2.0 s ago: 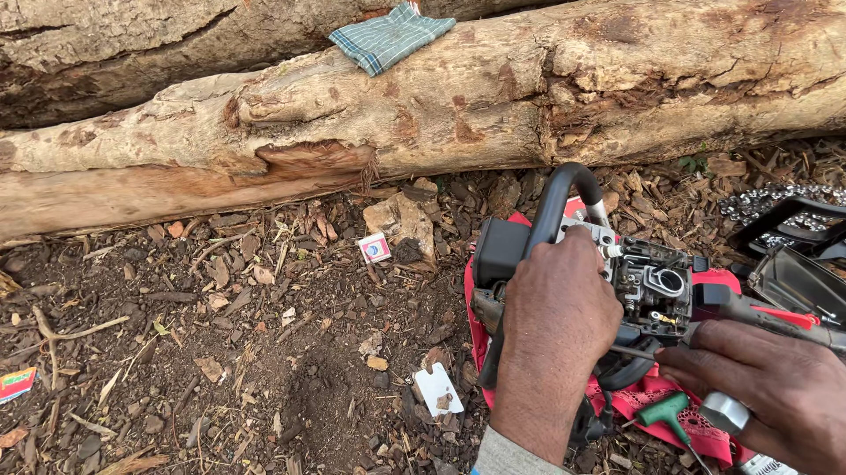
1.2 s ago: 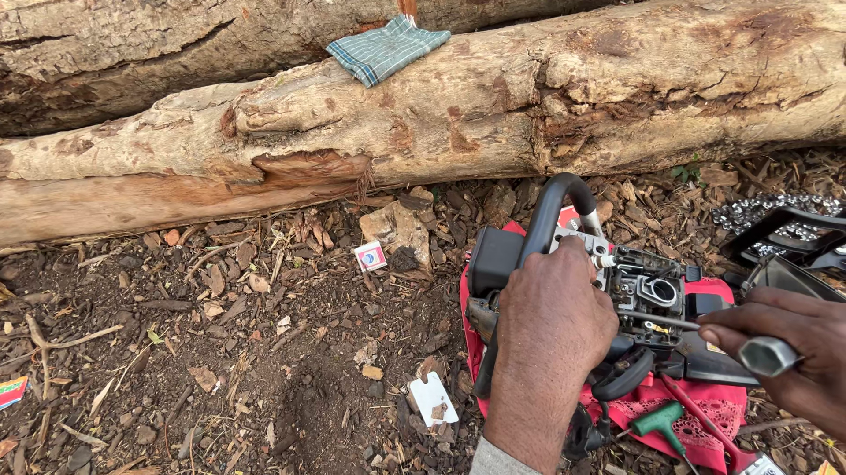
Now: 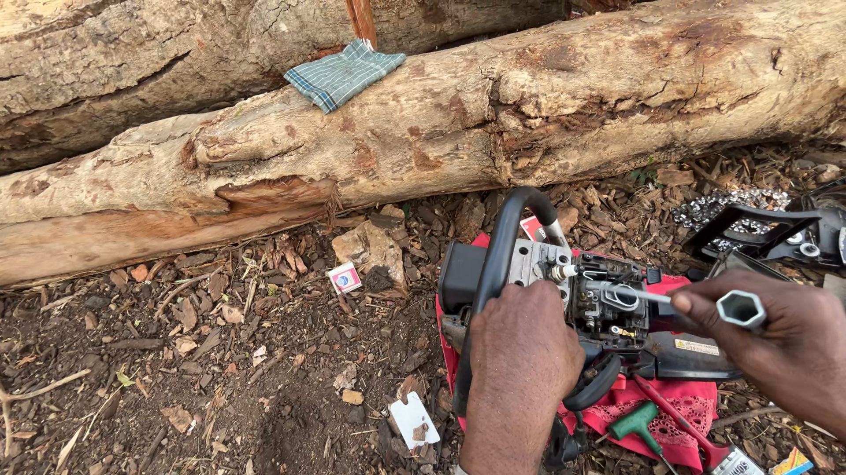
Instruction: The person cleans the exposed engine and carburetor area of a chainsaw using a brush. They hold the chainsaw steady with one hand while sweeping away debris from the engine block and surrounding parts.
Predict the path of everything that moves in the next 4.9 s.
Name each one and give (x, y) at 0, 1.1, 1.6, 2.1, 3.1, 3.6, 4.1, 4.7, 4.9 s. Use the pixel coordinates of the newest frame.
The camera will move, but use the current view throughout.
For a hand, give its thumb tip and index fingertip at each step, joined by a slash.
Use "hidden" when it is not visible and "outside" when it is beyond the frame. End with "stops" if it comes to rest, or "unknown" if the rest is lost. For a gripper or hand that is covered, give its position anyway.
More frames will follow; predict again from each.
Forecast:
black chainsaw body with exposed engine: (590, 317) (617, 322) (712, 408) (694, 402) (758, 414) (691, 382) (678, 383) stops
metal socket wrench with screwdriver shaft: (687, 302) (742, 319) outside (825, 377) outside (729, 400) (762, 402) (737, 388) (741, 382)
left hand: (559, 335)/(544, 326) (555, 243)/(523, 249) (624, 394)/(606, 449) (571, 392)/outside (735, 328)/(699, 320) (669, 297)/(649, 307) (659, 296)/(635, 307) stops
right hand: (676, 307)/(681, 313) (745, 312)/(765, 326) outside (816, 385)/(832, 391) outside outside/(738, 386) (776, 427)/(759, 389) (753, 399)/(740, 372) (748, 385)/(758, 396)

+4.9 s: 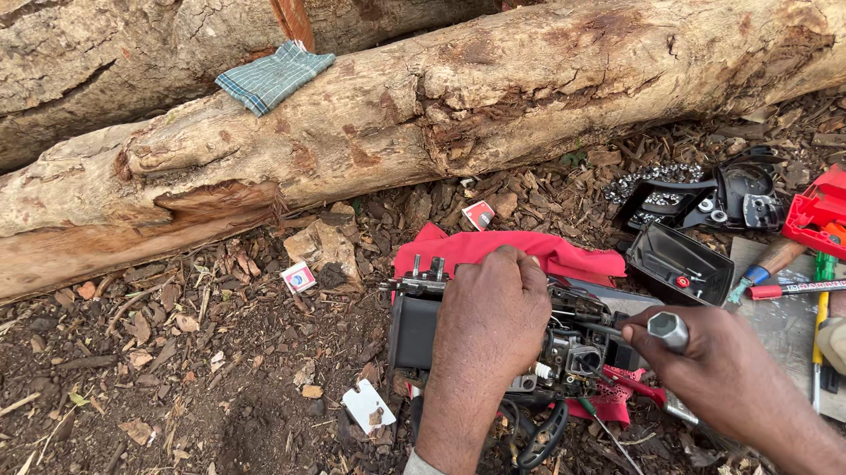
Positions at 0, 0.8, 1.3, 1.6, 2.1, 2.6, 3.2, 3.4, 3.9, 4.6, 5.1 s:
black chainsaw body with exposed engine: (553, 343) (551, 337) (562, 339) (565, 334) (583, 305) (567, 309) (568, 311) (569, 312) (569, 311) (569, 317) (569, 337)
metal socket wrench with screwdriver shaft: (627, 334) (654, 329) (629, 328) (629, 285) (650, 241) (632, 248) (636, 248) (657, 240) (638, 245) (660, 268) (657, 289)
left hand: (530, 261)/(517, 277) (531, 261)/(519, 276) (542, 269)/(528, 274) (548, 267)/(533, 274) (547, 251)/(539, 255) (541, 254)/(529, 259) stops
right hand: (629, 336)/(642, 345) (655, 336)/(656, 335) (618, 341)/(624, 332) (624, 307)/(618, 299) (630, 277)/(618, 275) (624, 280)/(614, 273) (622, 281)/(614, 274) (636, 284)/(629, 273) (627, 286)/(616, 274) (666, 276)/(659, 276) (657, 317)/(656, 294)

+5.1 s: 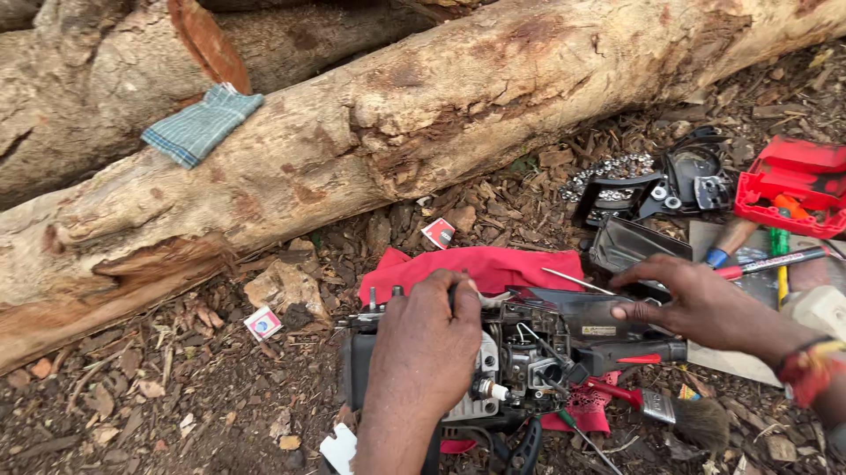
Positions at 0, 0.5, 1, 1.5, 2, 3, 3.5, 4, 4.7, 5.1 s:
black chainsaw body with exposed engine: (509, 359) (491, 362) (490, 361) (501, 365) (507, 386) (488, 358) (475, 341) (473, 345) (477, 348) (480, 351)
metal socket wrench with screwdriver shaft: (601, 290) (540, 280) stops
red-handled paintbrush: (650, 404) (650, 404) (650, 404) (650, 404) (650, 404) (615, 235) (579, 262) (563, 302) (573, 295) (577, 290)
small black lever with metal rod: (559, 358) (555, 342) (577, 320) (642, 271) hidden hidden hidden hidden hidden hidden
left hand: (467, 283)/(462, 282) (459, 285)/(454, 294) (458, 285)/(455, 294) (462, 286)/(458, 287) (466, 300)/(457, 308) (449, 271)/(452, 284) (439, 261)/(438, 273) (438, 262)/(438, 274) (442, 264)/(444, 278) (443, 269)/(444, 281)
right hand: (612, 315)/(611, 290) (569, 357)/(567, 338) (595, 335)/(584, 314) (664, 277)/(655, 285) (808, 290)/(814, 293) (612, 259)/(612, 246) (548, 277)/(543, 263) (562, 323)/(566, 316) (549, 288)/(551, 301) (547, 272)/(548, 293)

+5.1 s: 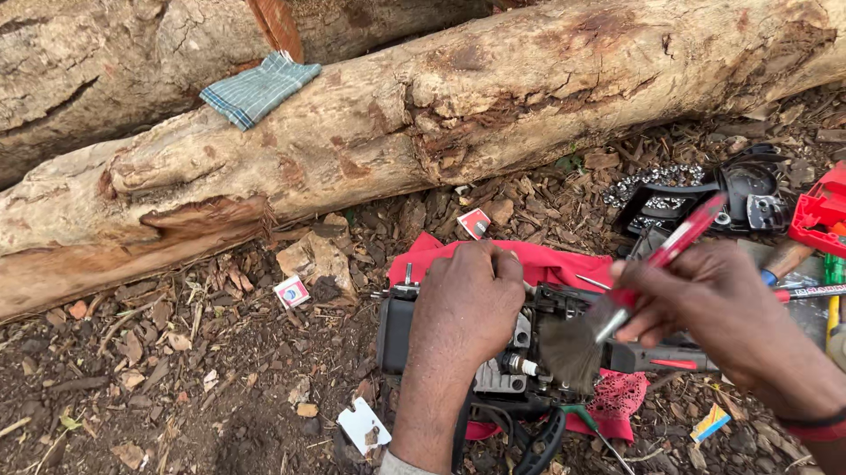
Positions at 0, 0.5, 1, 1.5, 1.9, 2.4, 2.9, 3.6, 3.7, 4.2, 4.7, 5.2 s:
red-handled paintbrush: (624, 298) (615, 285) (638, 285) (620, 299) (636, 291) (618, 298) (616, 289) (651, 296) (647, 279) (588, 296) (577, 303) (624, 316)
right hand: (608, 274)/(604, 297) (622, 273)/(618, 299) (631, 260)/(617, 289) (625, 269)/(621, 304) (624, 267)/(617, 305) (627, 265)/(620, 301) (625, 279)/(613, 286) (613, 295)/(628, 281) (611, 282)/(618, 272) (579, 311)/(581, 294) (591, 318)/(595, 301) (634, 324)/(636, 318)

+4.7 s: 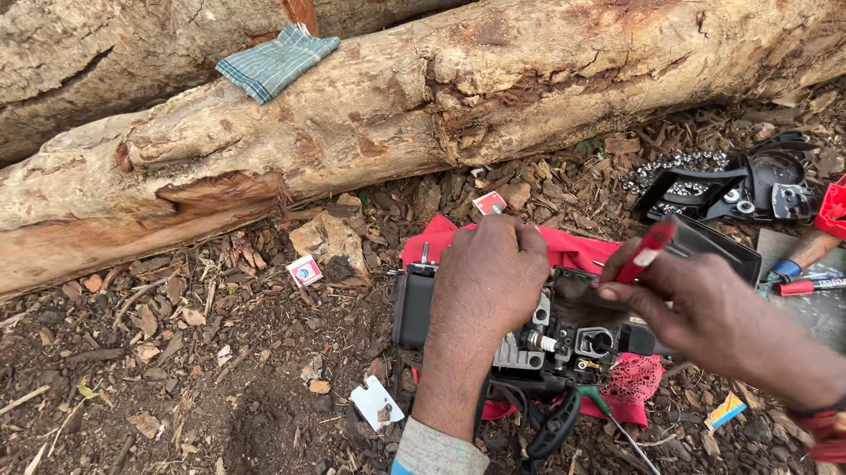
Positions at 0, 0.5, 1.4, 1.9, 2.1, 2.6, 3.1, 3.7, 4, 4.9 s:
red-handled paintbrush: (617, 281) (661, 297) (647, 283) (652, 305) (659, 301) (663, 312) (689, 389) (671, 367) (650, 372) (599, 390)
left hand: (528, 233)/(516, 246) (530, 233)/(518, 250) (531, 233)/(519, 249) (535, 233)/(527, 251) (533, 233)/(521, 249) (533, 233)/(523, 248) (538, 233)/(528, 251) (529, 223)/(516, 236) (521, 214)/(500, 214) (520, 213)/(502, 214)
right hand: (619, 301)/(623, 284) (662, 308)/(663, 303) (660, 287)/(663, 273) (648, 319)/(650, 311) (638, 307)/(629, 293) (653, 321)/(658, 313) (663, 381)/(663, 374) (659, 378)/(655, 361) (637, 404)/(626, 377) (585, 385)/(593, 387)

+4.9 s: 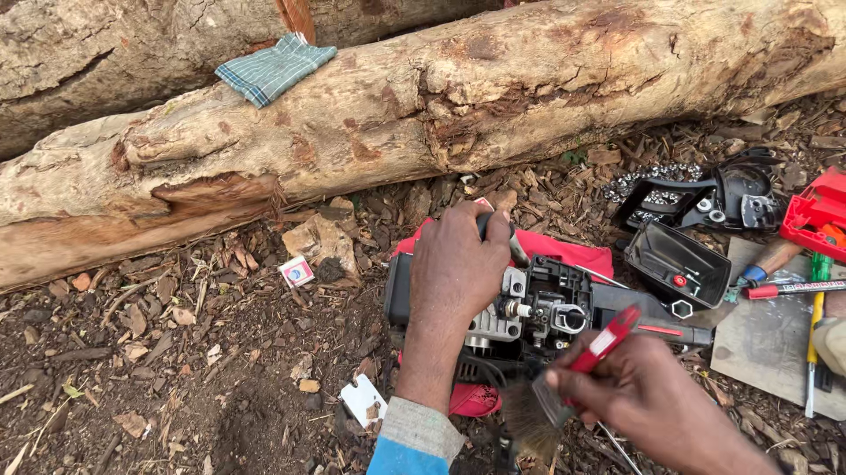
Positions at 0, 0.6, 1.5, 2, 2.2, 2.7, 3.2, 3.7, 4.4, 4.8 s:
black chainsaw body with exposed engine: (531, 309) (530, 307) (529, 301) (548, 305) (549, 303) (544, 305) (543, 307) (532, 302) (548, 306) (533, 278)
red-handled paintbrush: (571, 375) (603, 274) (611, 258) (586, 262) (611, 264) (625, 262) (599, 273) (580, 309) (662, 304) (617, 318)
left hand: (501, 212)/(485, 214) (500, 216)/(484, 225) (504, 212)/(486, 215) (522, 242)/(504, 238) (524, 239)/(506, 236) (519, 238)/(501, 238) (517, 238)/(502, 237) (508, 228)/(489, 229) (524, 264)/(473, 192) (486, 258)/(480, 179)
right hand: (559, 370)/(566, 373) (614, 267)/(606, 268) (606, 263)/(603, 260) (588, 279)/(581, 265) (610, 279)/(607, 279) (615, 277)/(612, 264) (615, 283)/(608, 280) (577, 295)/(589, 319) (618, 283)/(600, 270) (570, 287)/(537, 244)

